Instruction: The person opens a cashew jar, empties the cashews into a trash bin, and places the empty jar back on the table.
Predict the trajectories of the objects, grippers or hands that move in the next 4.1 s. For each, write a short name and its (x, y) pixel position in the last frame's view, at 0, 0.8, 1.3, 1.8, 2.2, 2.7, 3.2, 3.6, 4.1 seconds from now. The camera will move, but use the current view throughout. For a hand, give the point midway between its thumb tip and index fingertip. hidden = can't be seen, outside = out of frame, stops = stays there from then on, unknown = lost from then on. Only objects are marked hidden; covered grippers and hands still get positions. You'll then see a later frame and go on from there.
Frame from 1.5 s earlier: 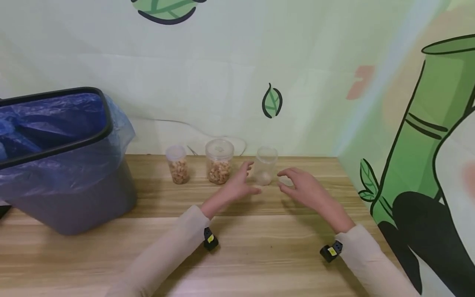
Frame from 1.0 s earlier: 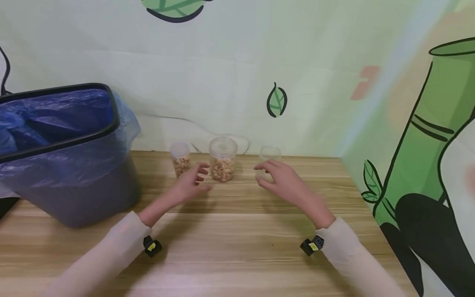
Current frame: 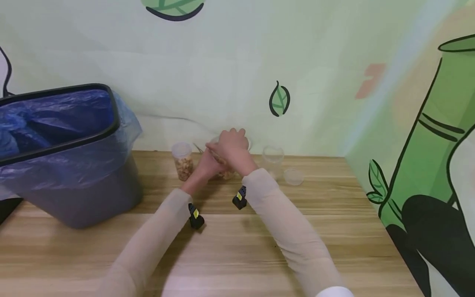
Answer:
large clear plastic cashew jar: (226, 163) (226, 163) (225, 162) (224, 163) (224, 164) (222, 167) (220, 168) stops
left hand: (227, 153) (228, 155) (228, 155) (229, 154) (230, 160) (228, 161) (225, 161) (224, 161) (227, 165)
right hand: (215, 147) (219, 150) (211, 141) (219, 146) (218, 152) (215, 146) (215, 157) (209, 150) (212, 148)

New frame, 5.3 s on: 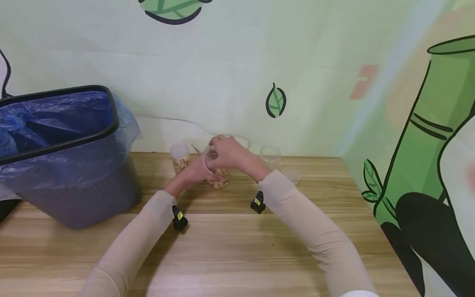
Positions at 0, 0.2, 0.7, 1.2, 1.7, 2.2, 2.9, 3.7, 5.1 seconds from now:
large clear jar lid: (217, 152) (218, 151) (219, 144) (229, 143) (234, 146) (237, 157) (239, 175) (241, 179) (245, 178)
right hand: (209, 154) (210, 156) (213, 147) (221, 145) (226, 147) (232, 158) (235, 177) (241, 180) (236, 175)

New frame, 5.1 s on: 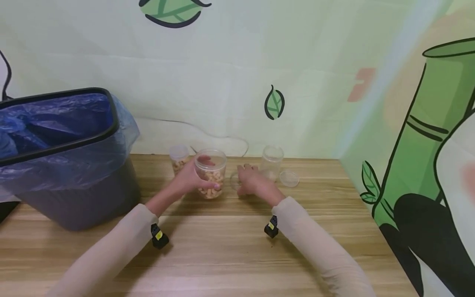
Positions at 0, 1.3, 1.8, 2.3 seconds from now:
large clear plastic cashew jar: (210, 174) (155, 136) (130, 112) (87, 73)
left hand: (214, 169) (163, 130) (142, 104) (100, 68)
right hand: (235, 176) (188, 151) (170, 145) (142, 135)

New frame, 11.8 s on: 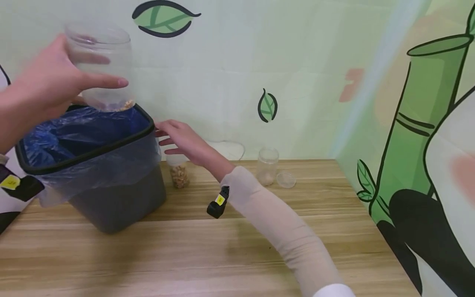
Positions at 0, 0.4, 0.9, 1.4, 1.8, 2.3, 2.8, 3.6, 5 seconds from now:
large clear plastic cashew jar: (102, 68) (123, 78) (144, 88) (163, 103) (179, 123) (196, 141) (204, 154) (212, 168) (222, 172)
left hand: (120, 66) (137, 74) (159, 85) (174, 101) (185, 118) (202, 138) (208, 150) (214, 164) (222, 169)
right hand: (159, 128) (174, 133) (191, 140) (206, 143) (217, 148) (228, 154) (237, 163) (240, 173) (242, 181)

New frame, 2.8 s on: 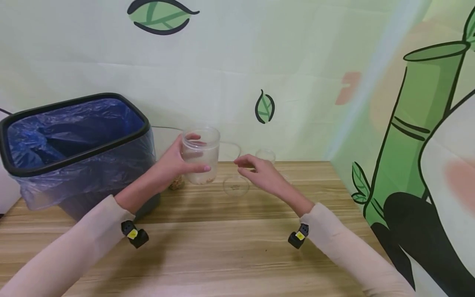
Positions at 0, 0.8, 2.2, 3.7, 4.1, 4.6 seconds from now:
large clear plastic cashew jar: (200, 155) (208, 169) (218, 173) (225, 172) stops
left hand: (204, 151) (210, 165) (218, 170) (217, 169) (205, 170) (195, 175)
right hand: (234, 164) (236, 174) (238, 182) (235, 183) (235, 184) (228, 186)

